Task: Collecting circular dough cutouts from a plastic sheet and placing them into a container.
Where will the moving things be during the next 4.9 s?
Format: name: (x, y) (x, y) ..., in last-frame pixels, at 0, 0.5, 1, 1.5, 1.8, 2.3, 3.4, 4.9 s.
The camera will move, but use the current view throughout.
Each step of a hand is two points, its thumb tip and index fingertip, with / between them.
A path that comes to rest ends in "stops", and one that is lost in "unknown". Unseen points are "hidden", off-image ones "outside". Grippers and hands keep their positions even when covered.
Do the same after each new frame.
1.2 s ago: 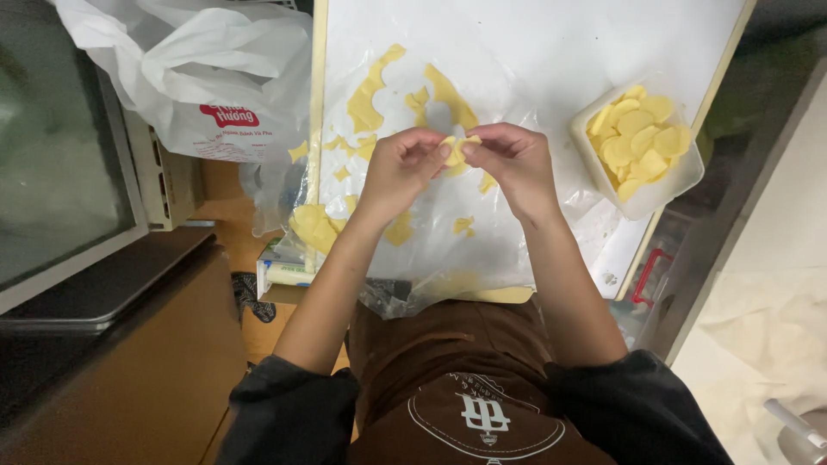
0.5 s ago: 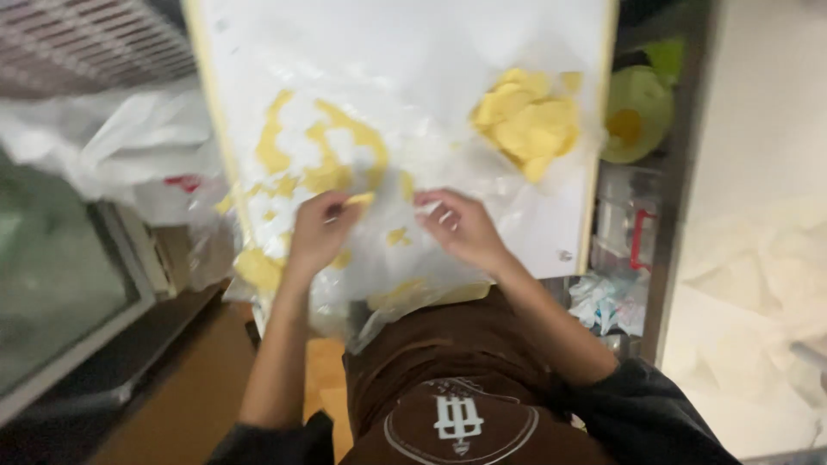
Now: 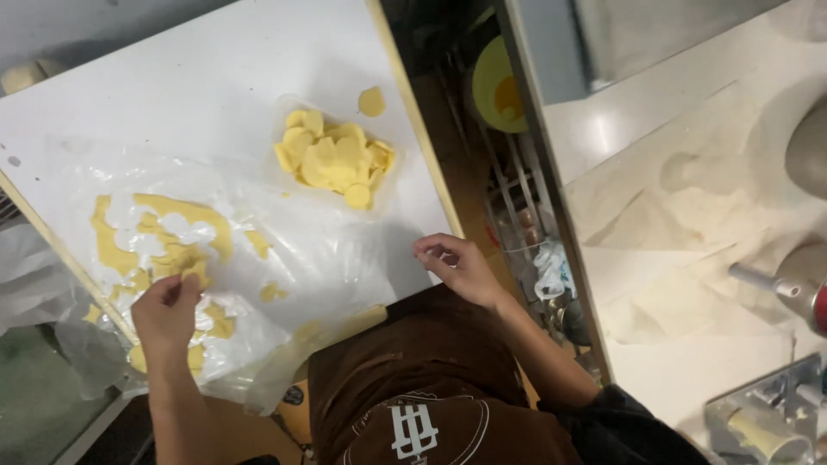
small yellow dough scrap: (195, 274) (198, 275) (132, 335) stops
round yellow dough cutout: (371, 101) (371, 101) (336, 153) (377, 191) (393, 168) (419, 132) stops
clear plastic sheet with dough scraps: (220, 265) (220, 265) (220, 265) (220, 265) (220, 265) (253, 290) (254, 284) (226, 293)
large yellow dough piece: (140, 358) (140, 358) (140, 358) (140, 358) (140, 358) (103, 398) (130, 358) (100, 353)
left hand: (193, 279)/(188, 280) (184, 282)/(180, 268) (181, 334)/(157, 320) (183, 408)/(166, 408) (179, 356)/(175, 357) (174, 350)/(170, 346) (188, 348)/(176, 337) (171, 354)/(177, 348)
right hand: (422, 259)/(415, 251) (398, 150)/(395, 131) (374, 140)/(371, 130) (416, 165)/(409, 150) (384, 194)/(370, 191) (194, 352)/(185, 351) (327, 315)/(311, 309) (221, 272)/(206, 265)

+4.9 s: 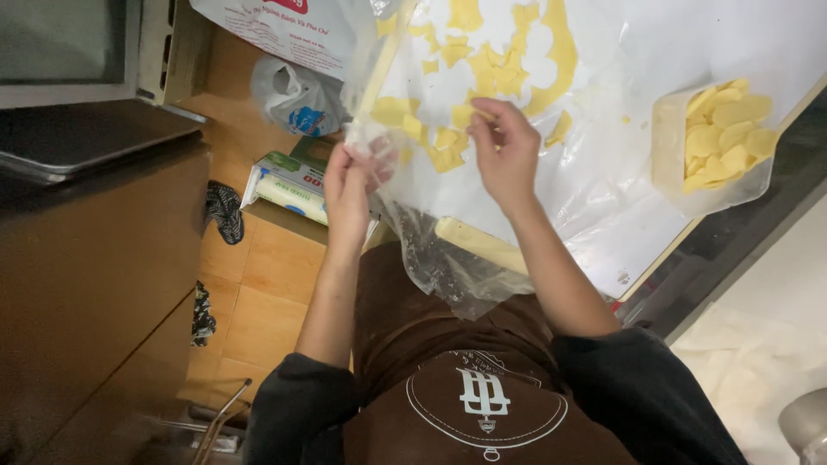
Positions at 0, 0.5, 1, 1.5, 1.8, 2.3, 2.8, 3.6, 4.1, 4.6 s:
clear plastic sheet with dough scraps: (472, 142) (492, 141) (489, 136) (501, 134) (501, 133) (500, 137) (486, 142) (491, 144) (495, 141) (487, 137)
large yellow dough piece: (394, 114) (415, 119) (417, 128) (415, 132) (414, 135) (414, 144) (405, 154) (417, 141) (427, 130) (408, 149)
left hand: (367, 154)/(368, 150) (378, 123)/(389, 120) (370, 131)/(377, 123) (383, 135)/(391, 105) (358, 139)/(371, 124) (341, 135)/(352, 136) (371, 169)/(379, 169) (382, 148)/(386, 146) (378, 153)/(393, 135) (366, 163)/(358, 133)
right hand: (472, 116)/(472, 99) (392, 138)/(403, 99) (457, 103)/(456, 93) (412, 103)/(410, 91) (417, 117)/(418, 101) (422, 119)/(420, 105) (391, 178)/(403, 148) (396, 152)/(408, 122) (406, 142)/(412, 118) (454, 127)/(451, 119)

